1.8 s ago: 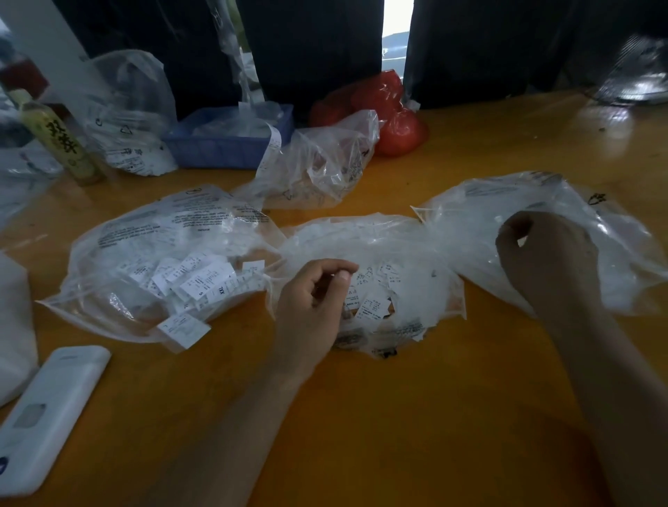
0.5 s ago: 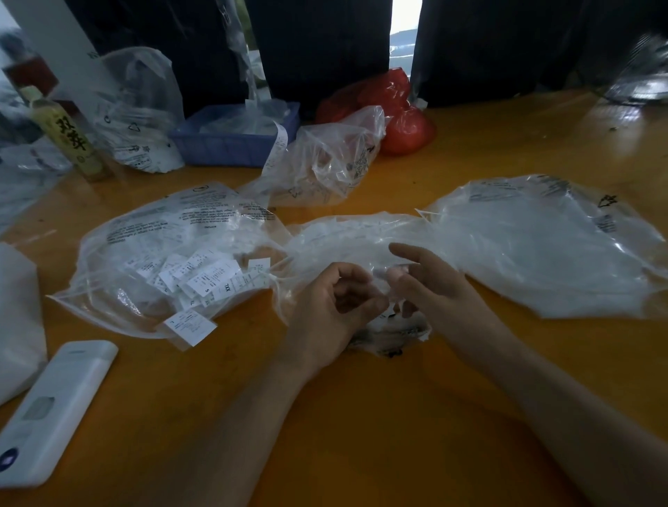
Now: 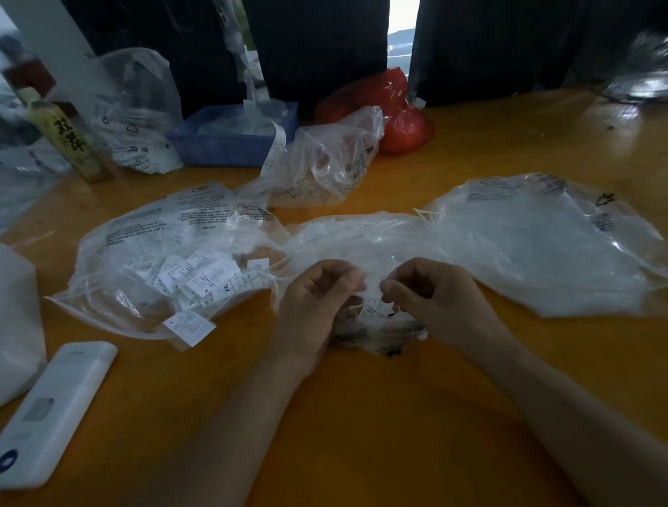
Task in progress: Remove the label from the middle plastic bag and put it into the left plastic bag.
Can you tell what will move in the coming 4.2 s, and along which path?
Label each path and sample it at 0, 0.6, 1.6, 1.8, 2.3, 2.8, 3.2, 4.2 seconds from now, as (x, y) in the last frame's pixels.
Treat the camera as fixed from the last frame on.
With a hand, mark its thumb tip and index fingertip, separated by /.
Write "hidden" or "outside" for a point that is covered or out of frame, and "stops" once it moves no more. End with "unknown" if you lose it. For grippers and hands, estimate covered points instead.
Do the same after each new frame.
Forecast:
small clear plastic pouch: (373, 285) (341, 289) (357, 289) (360, 290) (362, 293) (365, 292) (367, 279) hidden
white printed label: hidden hidden (402, 250) (397, 255) (382, 277) (366, 289) (369, 274) hidden
left hand: (360, 274)/(357, 269) (338, 269)/(336, 271) (357, 271)/(366, 267) (359, 272)/(368, 267) (363, 274)/(369, 268) (363, 272)/(372, 267) (358, 275)/(363, 258) (241, 256)/(244, 257)
right hand: (383, 281)/(386, 290) (382, 312)/(359, 280) (413, 251)/(414, 245) (409, 254)/(409, 246) (399, 271)/(391, 263) (383, 281)/(378, 272) (393, 269)/(397, 268) (521, 256)/(514, 241)

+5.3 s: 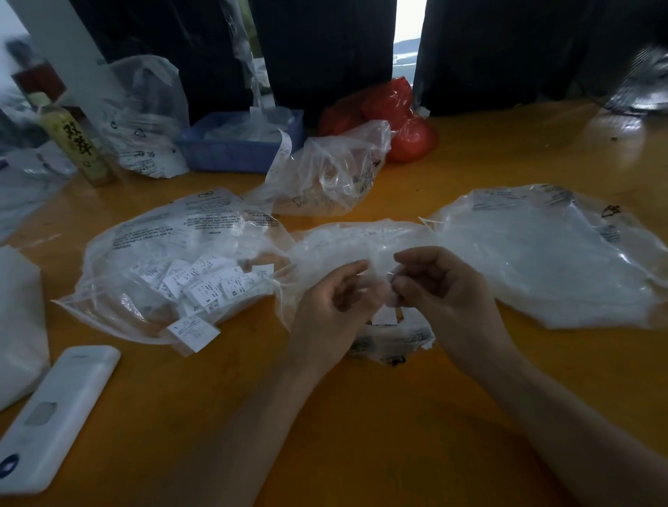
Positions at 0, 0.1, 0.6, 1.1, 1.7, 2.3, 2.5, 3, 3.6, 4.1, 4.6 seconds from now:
small clear plastic pouch: (380, 276) (377, 277) (352, 289) (349, 290) (342, 292) (360, 289) (371, 294) (343, 297) (349, 296) (358, 297) (363, 298)
white printed label: (384, 315) (384, 315) (384, 315) (384, 315) (384, 315) (384, 315) (384, 315) (385, 310) (399, 270) (427, 268) (394, 272)
left hand: (385, 282)/(374, 258) (383, 281)/(366, 255) (370, 285)/(362, 268) (365, 284)/(362, 273) (353, 281)/(348, 278) (370, 292)/(360, 276) (372, 287)/(370, 279) (350, 279)/(352, 275) (348, 276)/(357, 271) (356, 280)/(367, 272) (361, 279)/(370, 275)
right hand: (400, 283)/(397, 261) (396, 286)/(393, 263) (436, 251)/(426, 248) (491, 234)/(489, 238) (507, 229)/(506, 218) (395, 276)/(390, 277) (388, 280)/(381, 279) (373, 317)/(377, 293) (411, 266)/(413, 263) (418, 265)/(420, 264) (409, 267)/(407, 259)

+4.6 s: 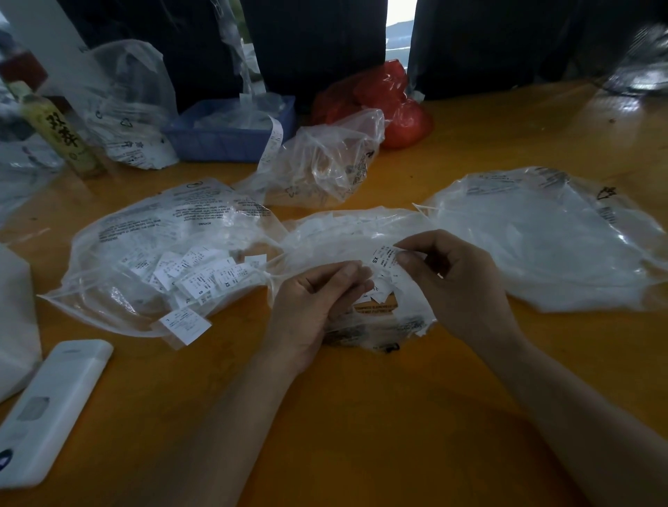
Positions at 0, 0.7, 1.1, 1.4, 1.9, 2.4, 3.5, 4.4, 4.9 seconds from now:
small clear plastic pouch: (355, 286) (360, 288) (366, 287) (366, 279) (362, 284) (366, 270) hidden hidden hidden
white printed label: (384, 258) (384, 263) (379, 282) (373, 271) (362, 283) (368, 268) hidden hidden hidden
small clear plastic pouch: hidden hidden hidden hidden hidden hidden hidden (370, 279) (340, 286)
left hand: (353, 267)/(362, 263) (358, 269)/(365, 267) (365, 276)/(372, 268) (353, 267)/(357, 259) (352, 265)/(358, 260) (354, 271)/(347, 244) (277, 238)/(279, 239) (357, 270)/(351, 269) (338, 265)/(335, 263)
right hand: (402, 254)/(399, 246) (405, 255)/(400, 248) (389, 275)/(378, 262) (390, 264)/(391, 252) (378, 275)/(375, 268) (397, 260)/(401, 254) (477, 211)/(476, 197) (385, 268)/(388, 261) (368, 294)/(365, 267)

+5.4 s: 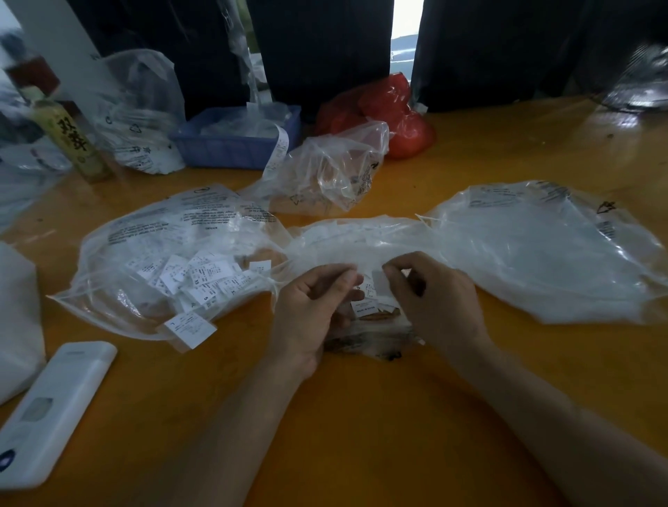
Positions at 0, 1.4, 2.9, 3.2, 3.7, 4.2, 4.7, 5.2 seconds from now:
small clear plastic pouch: (347, 293) (361, 290) (367, 297) (367, 294) (368, 297) (371, 298) (378, 289) (375, 299)
white printed label: (392, 276) (407, 266) (392, 270) (386, 276) (387, 273) (382, 278) (383, 283) (375, 302)
left hand: (352, 273)/(355, 265) (364, 279)/(367, 269) (376, 291)/(373, 279) (373, 286)/(376, 279) (376, 293)/(379, 281) (380, 293)/(382, 289) (369, 288)/(370, 275) (371, 284)/(367, 268)
right hand: (390, 269)/(388, 268) (400, 270)/(407, 265) (400, 271)/(399, 260) (401, 273)/(396, 263) (401, 270)/(399, 262) (396, 275)/(392, 266) (393, 280)/(387, 263) (387, 286)/(386, 278)

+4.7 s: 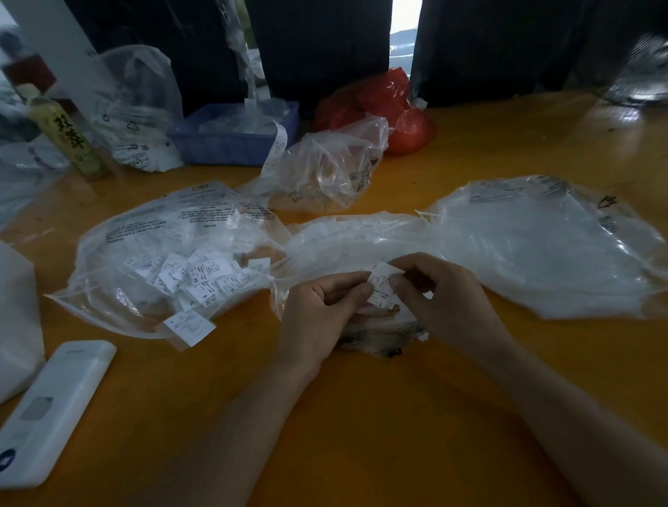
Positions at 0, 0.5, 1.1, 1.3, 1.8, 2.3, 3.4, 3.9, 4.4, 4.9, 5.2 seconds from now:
white printed label: (383, 280) (374, 299) hidden hidden hidden hidden hidden hidden hidden hidden hidden
small clear plastic pouch: hidden hidden hidden hidden hidden hidden (380, 278) (373, 286) (336, 287) stops
white printed label: hidden hidden hidden hidden hidden hidden hidden hidden hidden (383, 287) (405, 271)
left hand: (369, 285)/(370, 272) (370, 281)/(367, 265) (198, 262)/(205, 254) (213, 266)/(210, 257) (275, 247)/(276, 251) (340, 264)/(347, 266) (372, 280)/(374, 268) (362, 276)/(364, 277) (336, 268)/(344, 267) (338, 270)/(336, 270) (342, 270)/(345, 265)
right hand: (393, 277)/(387, 260) (387, 283)/(386, 275) (504, 203)/(497, 236) (526, 237)/(528, 221) (516, 237)/(516, 223) (536, 247)/(517, 230) (398, 266)/(386, 291) (387, 279)/(386, 292) (385, 294)/(383, 273) (365, 304)/(364, 301) (394, 265)/(390, 267)

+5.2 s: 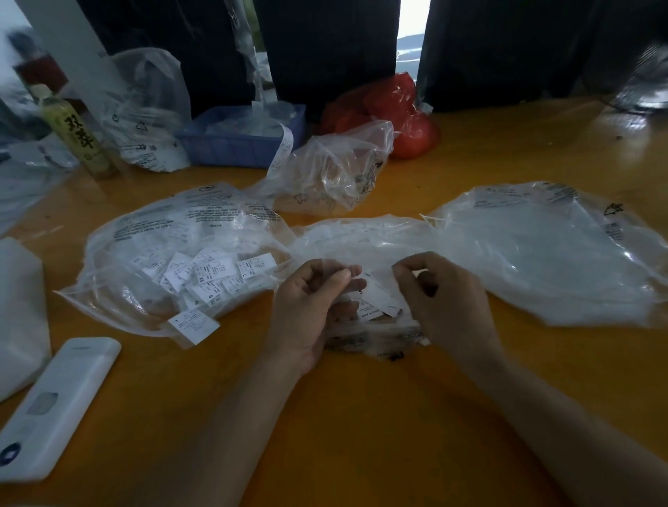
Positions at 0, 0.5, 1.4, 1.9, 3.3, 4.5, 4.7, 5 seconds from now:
small clear plastic pouch: (340, 284) (352, 285) (367, 289) (370, 296) (373, 293) (372, 278) (294, 257) hidden
white printed label: (409, 275) (407, 250) (405, 260) (401, 267) (390, 275) (373, 278) (292, 259) hidden
left hand: (346, 273)/(349, 268) (342, 262)/(359, 263) (363, 270)/(375, 265) (374, 287)/(380, 276) (382, 294)/(384, 275) (356, 280)/(356, 253) (269, 253)/(285, 248) (236, 265)/(231, 260)
right hand: (398, 268)/(394, 270) (404, 265)/(431, 223) (415, 256)/(414, 248) (413, 259)/(411, 252) (409, 269)/(404, 264) (401, 274)/(403, 261) (422, 258)/(422, 248) (443, 248)/(437, 241)

